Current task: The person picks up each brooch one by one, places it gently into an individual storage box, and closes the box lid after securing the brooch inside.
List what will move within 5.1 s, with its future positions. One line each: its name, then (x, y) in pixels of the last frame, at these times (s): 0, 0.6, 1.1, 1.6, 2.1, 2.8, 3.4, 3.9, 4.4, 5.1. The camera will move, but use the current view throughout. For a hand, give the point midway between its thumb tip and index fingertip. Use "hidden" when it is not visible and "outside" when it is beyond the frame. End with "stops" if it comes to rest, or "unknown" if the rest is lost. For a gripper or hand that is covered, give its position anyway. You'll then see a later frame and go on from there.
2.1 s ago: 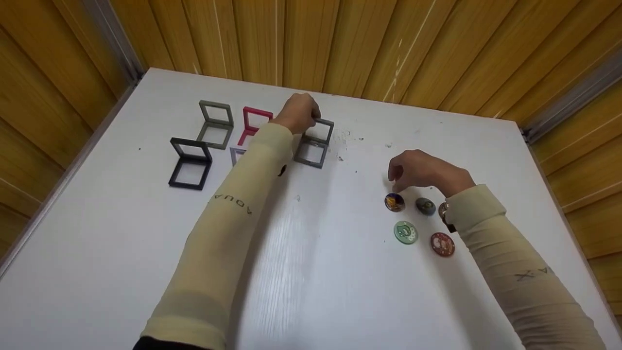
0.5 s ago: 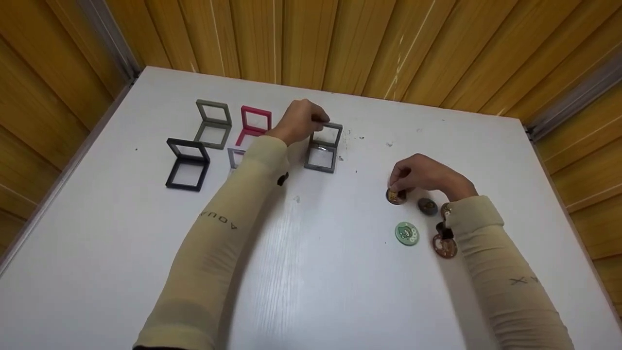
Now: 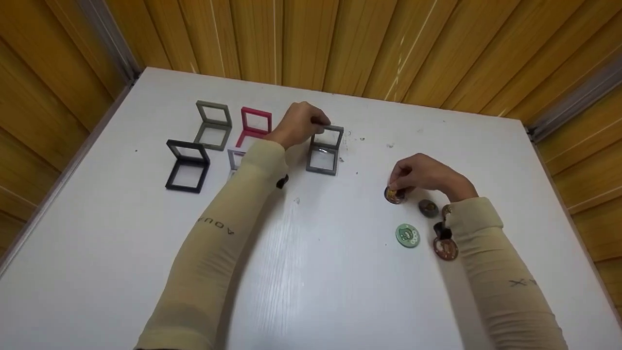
gray hinged display box: (325, 150) (326, 150) (327, 153) (327, 154) (330, 156) (334, 159) (336, 162) (337, 163) (341, 165) (343, 166)
orange and purple round brooch: (395, 194) (388, 184) (380, 177) (377, 171) (383, 166) (375, 157) (366, 157) (365, 158) (362, 159) (355, 163)
left hand: (333, 130) (333, 132) (332, 133) (333, 134) (335, 137) (339, 141) (341, 143) (343, 144) (346, 145) (349, 146)
right hand: (397, 190) (394, 179) (387, 173) (384, 167) (390, 161) (385, 153) (375, 153) (374, 155) (372, 154) (365, 159)

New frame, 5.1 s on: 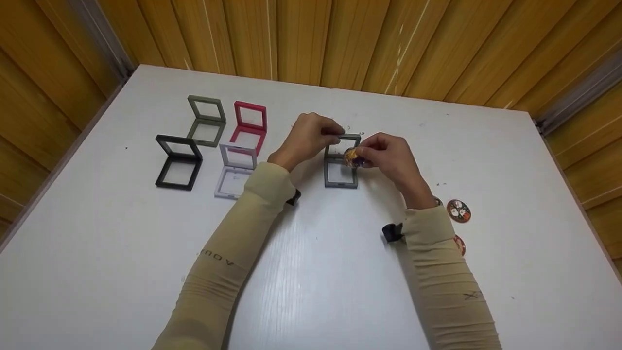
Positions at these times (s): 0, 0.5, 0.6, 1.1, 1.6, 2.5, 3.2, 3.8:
orange and purple round brooch: (354, 157) (350, 161) (349, 162) (348, 164) (346, 168) (344, 173) stops
right hand: (364, 152) (360, 156) (359, 157) (358, 159) (354, 162) (353, 167) stops

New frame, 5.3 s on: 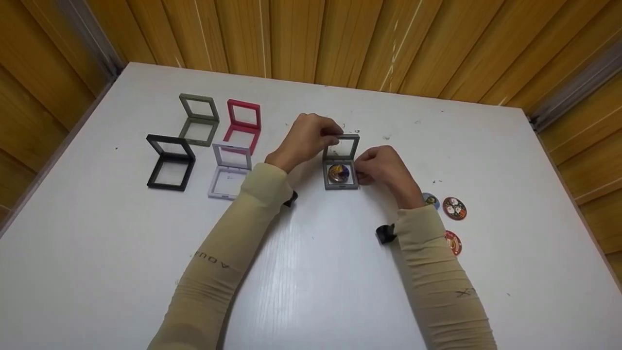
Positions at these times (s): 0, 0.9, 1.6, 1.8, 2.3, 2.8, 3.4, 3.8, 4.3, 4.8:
left hand: (347, 140) (346, 143) (346, 153) (347, 156) (346, 162) (345, 170) (343, 174) (347, 172) (327, 145) (327, 158)

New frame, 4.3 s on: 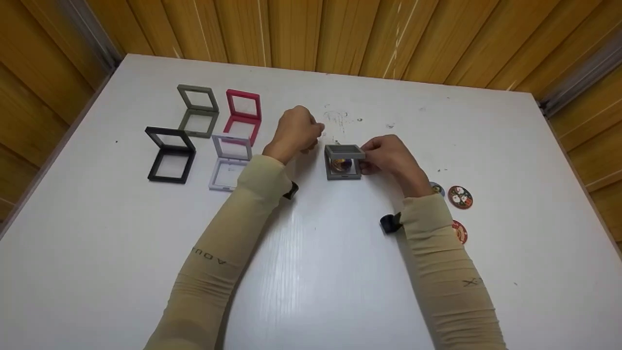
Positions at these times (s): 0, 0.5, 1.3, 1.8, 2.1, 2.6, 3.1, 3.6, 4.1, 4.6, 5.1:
left hand: (329, 135) (329, 148) (332, 144) (332, 145) (328, 146) (330, 147) (333, 149) (333, 149) (330, 153) (331, 154) (334, 155)

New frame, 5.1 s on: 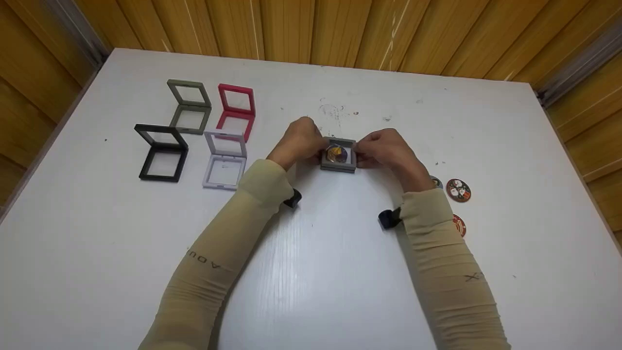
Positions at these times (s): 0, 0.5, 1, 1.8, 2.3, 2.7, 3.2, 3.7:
gray hinged display box: (339, 155) (338, 155) (339, 155) (338, 155) (341, 155) (345, 155) (351, 152) (362, 144)
orange and purple round brooch: (336, 155) (336, 155) (336, 155) (336, 154) (338, 155) (343, 155) (349, 151) (360, 144)
left hand: (330, 150) (330, 151) (328, 151) (328, 152) (329, 151) (335, 151) (335, 138) (315, 119)
right hand: (360, 153) (360, 153) (359, 153) (359, 153) (361, 152) (365, 152) (371, 148) (385, 143)

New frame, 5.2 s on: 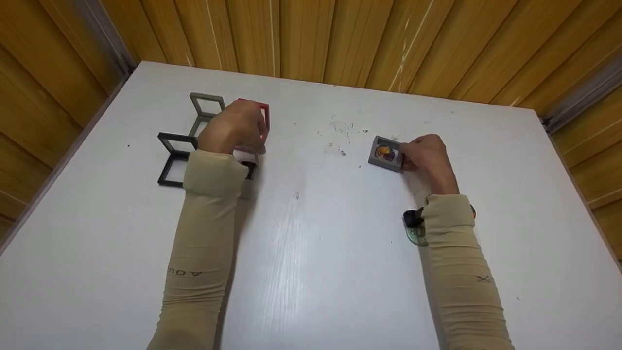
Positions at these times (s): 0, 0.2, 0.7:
gray hinged display box: (387, 154) (392, 152) (400, 149)
orange and purple round brooch: (385, 154) (390, 152) (398, 148)
left hand: (269, 148) (261, 147) (251, 146)
right hand: (410, 153) (415, 151) (423, 149)

